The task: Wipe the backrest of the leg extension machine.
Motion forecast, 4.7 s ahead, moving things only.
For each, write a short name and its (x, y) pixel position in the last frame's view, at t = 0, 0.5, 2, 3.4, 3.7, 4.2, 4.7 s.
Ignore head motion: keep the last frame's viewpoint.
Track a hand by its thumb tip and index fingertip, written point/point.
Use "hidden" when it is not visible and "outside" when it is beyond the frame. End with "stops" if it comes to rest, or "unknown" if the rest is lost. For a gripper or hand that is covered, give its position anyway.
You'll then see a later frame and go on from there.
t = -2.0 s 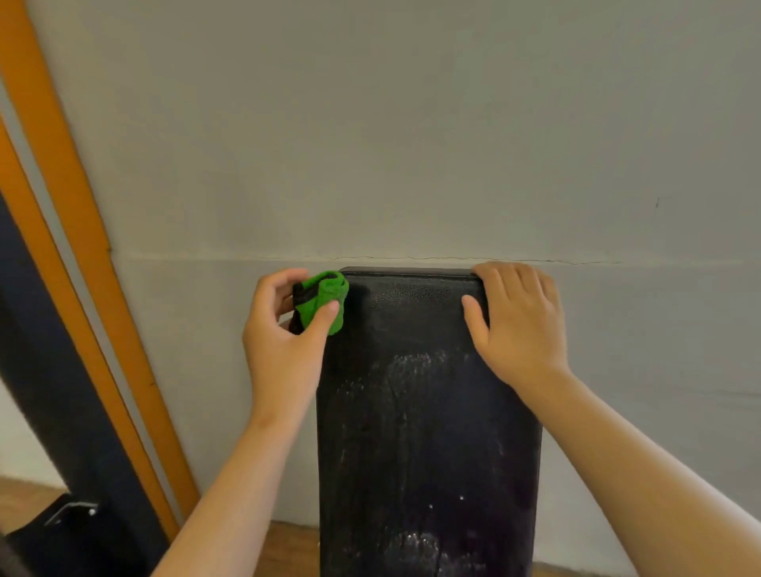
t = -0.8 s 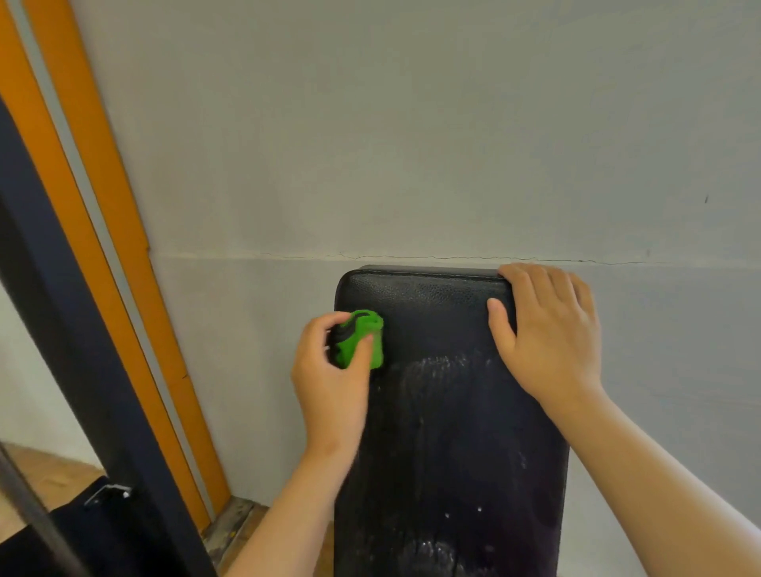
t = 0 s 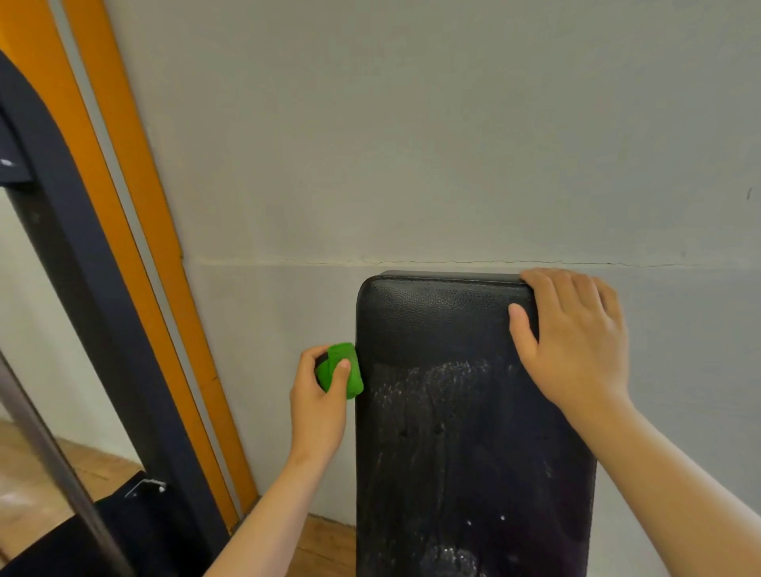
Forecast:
green and black cleaning cloth: (339, 370) (349, 372) (375, 367) (401, 348) (411, 410) (431, 388) (450, 335)
left hand: (344, 360)/(338, 345) (361, 367)/(352, 348) (389, 369)/(383, 350) (417, 349)/(409, 333) (425, 419)/(421, 397) (443, 396)/(436, 373) (467, 337)/(457, 313)

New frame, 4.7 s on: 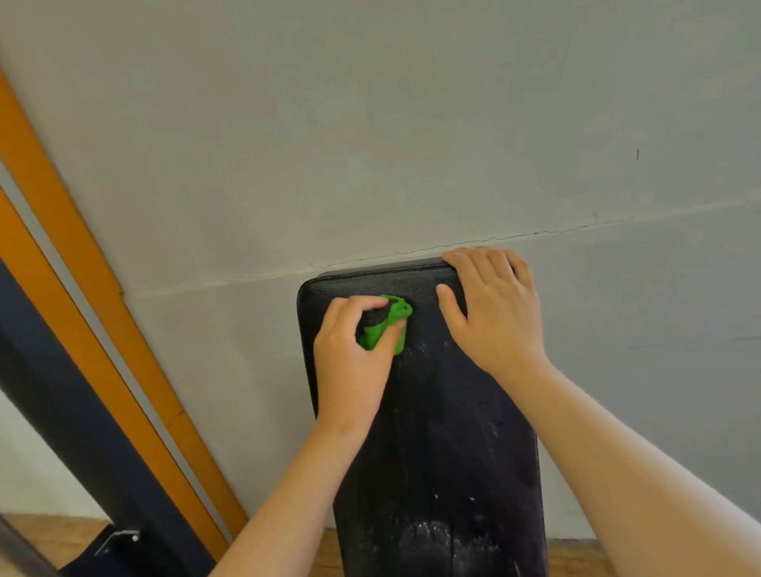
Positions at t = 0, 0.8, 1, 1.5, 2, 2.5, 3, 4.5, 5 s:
green and black cleaning cloth: (385, 324) (397, 323) (413, 333) (421, 371) (459, 410) (449, 319) (444, 386) (486, 314) (511, 392)
left hand: (401, 323)/(388, 302) (413, 319)/(402, 300) (431, 333)/(418, 314) (439, 368)/(432, 348) (475, 419)/(461, 394) (464, 321)/(451, 294) (459, 378)/(451, 354) (324, 366)/(299, 341) (316, 363)/(324, 351)
right hand: (446, 280)/(452, 258) (466, 281)/(444, 251) (464, 292)/(447, 252) (471, 288)/(444, 252) (471, 305)/(448, 256) (481, 289)/(450, 254) (498, 311)/(475, 281) (468, 315)/(486, 292) (496, 394)/(507, 372)

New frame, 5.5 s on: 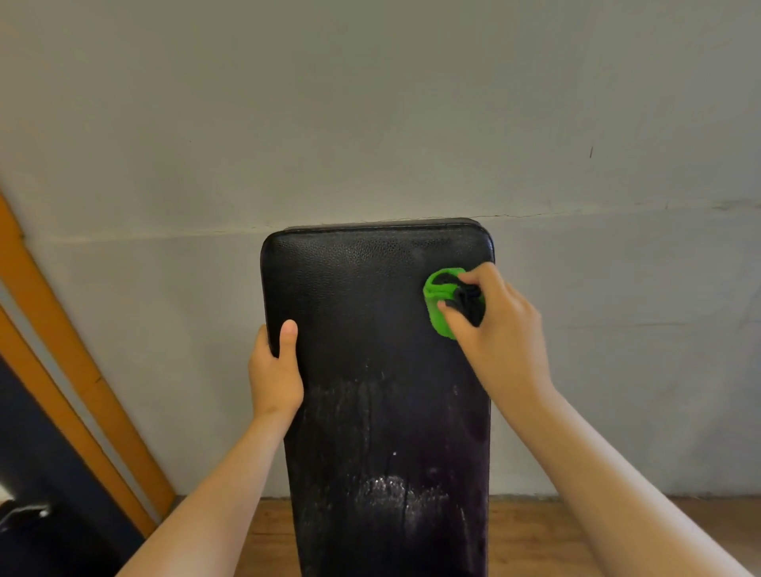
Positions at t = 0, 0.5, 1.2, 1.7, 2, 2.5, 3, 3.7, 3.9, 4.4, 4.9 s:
green and black cleaning cloth: (452, 301) (491, 315) (487, 417) (467, 429) (469, 390) (450, 443) (427, 428) (402, 434) (412, 399) (381, 436) (360, 415)
left hand: (283, 320)/(288, 310) (282, 321)/(286, 312) (278, 320)/(287, 318) (279, 320)/(291, 324) (279, 320)/(292, 327) (280, 321)/(291, 336) (279, 320)/(291, 337) (278, 320)/(291, 338) (278, 320)/(291, 338) (281, 330)/(295, 340) (281, 386)/(304, 405)
right hand: (439, 304)/(457, 286) (479, 312)/(498, 309) (481, 408)/(500, 410) (454, 428)/(477, 431) (457, 386)/(479, 386) (431, 446)/(455, 439) (410, 432)/(435, 426) (387, 433)/(410, 432) (398, 397)/(420, 397) (362, 436)/(383, 429) (345, 419)/(367, 417)

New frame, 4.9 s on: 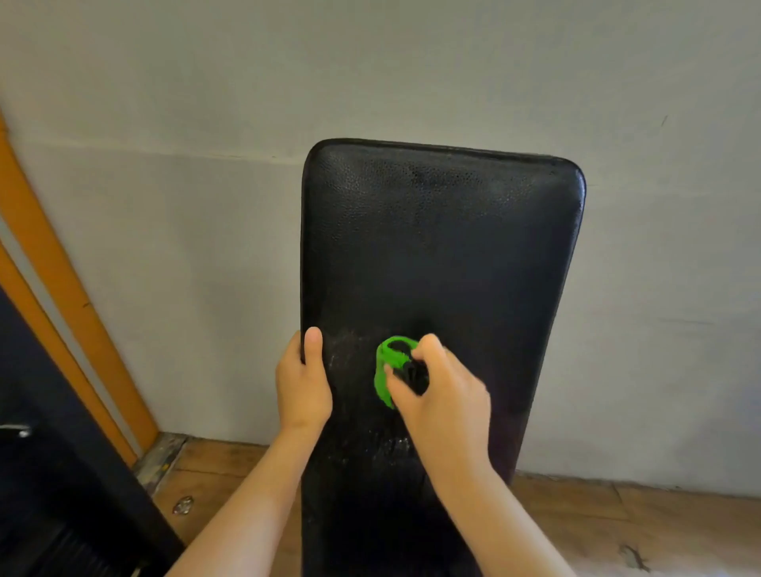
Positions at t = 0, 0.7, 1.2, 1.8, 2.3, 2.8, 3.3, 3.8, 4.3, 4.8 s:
green and black cleaning cloth: (401, 369) (373, 380) (377, 319) (348, 321) (336, 302) (314, 366) (335, 252) (318, 384) (311, 358) (346, 415)
left hand: (307, 328)/(329, 353) (304, 386)/(330, 397) (305, 378)/(327, 399) (307, 388)/(329, 399) (307, 389)/(331, 384) (292, 386)/(326, 396) (296, 392)/(327, 401) (305, 386)/(328, 399) (293, 390)/(326, 394) (299, 391)/(324, 393)
right hand: (383, 372)/(410, 372) (356, 384)/(380, 375) (361, 317)/(388, 319) (331, 317)/(359, 313) (317, 297)/(343, 290) (295, 368)/(317, 359) (319, 246)/(342, 238) (299, 386)/(316, 371) (293, 356)/(307, 335) (340, 424)/(341, 393)

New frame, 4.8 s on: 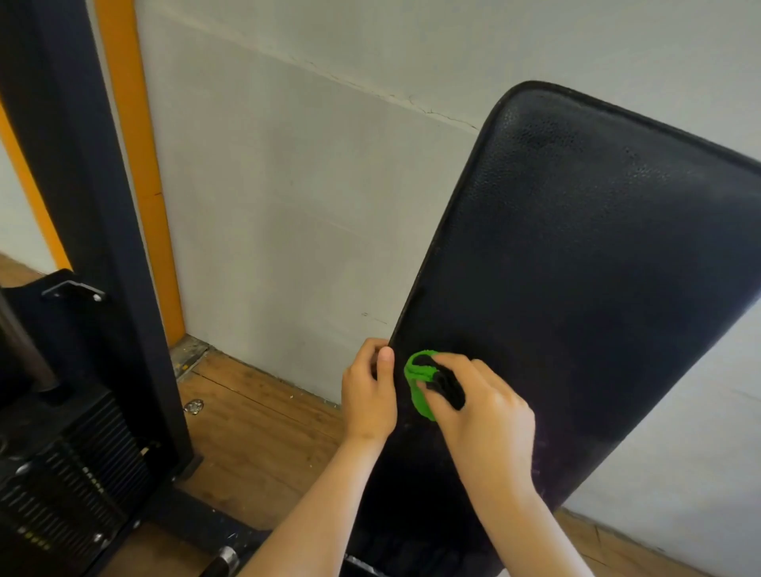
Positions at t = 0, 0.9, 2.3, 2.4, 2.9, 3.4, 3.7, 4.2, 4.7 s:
green and black cleaning cloth: (432, 382) (457, 377) (573, 399) (592, 396) (636, 411) (672, 426) (612, 484) (667, 435) (584, 515)
left hand: (385, 343)/(399, 352) (393, 346)/(395, 361) (381, 344)/(405, 363) (380, 345)/(404, 365) (378, 344)/(394, 361) (377, 343)/(402, 364) (376, 343)/(391, 370) (377, 343)/(401, 368) (376, 343)/(401, 367)
right hand: (421, 389)/(433, 359) (442, 389)/(464, 359) (561, 401)/(587, 378) (574, 398)/(605, 375) (618, 411)/(648, 391) (652, 421)/(676, 407) (592, 483)/(612, 464) (656, 426)/(674, 409) (581, 505)/(589, 498)

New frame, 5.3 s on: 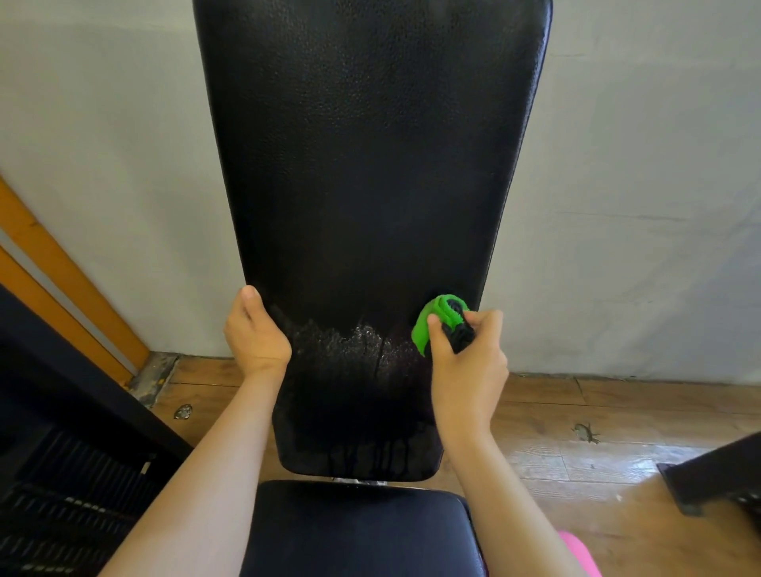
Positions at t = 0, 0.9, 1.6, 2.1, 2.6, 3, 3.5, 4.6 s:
green and black cleaning cloth: (441, 324) (458, 386) (465, 416) (456, 346) (443, 367) (417, 364) (410, 327) (464, 407)
left hand: (241, 289)/(271, 312) (243, 290)/(272, 312) (242, 290)/(269, 313) (242, 290)/(269, 313) (243, 289)/(269, 313) (243, 289)/(269, 313) (243, 290)/(269, 314) (445, 435)/(444, 415)
right hand: (434, 318)/(457, 322) (450, 376)/(469, 379) (461, 405)/(467, 400) (451, 335)/(473, 342) (444, 354)/(463, 365) (417, 352)/(437, 365) (398, 323)/(423, 321) (450, 411)/(478, 398)

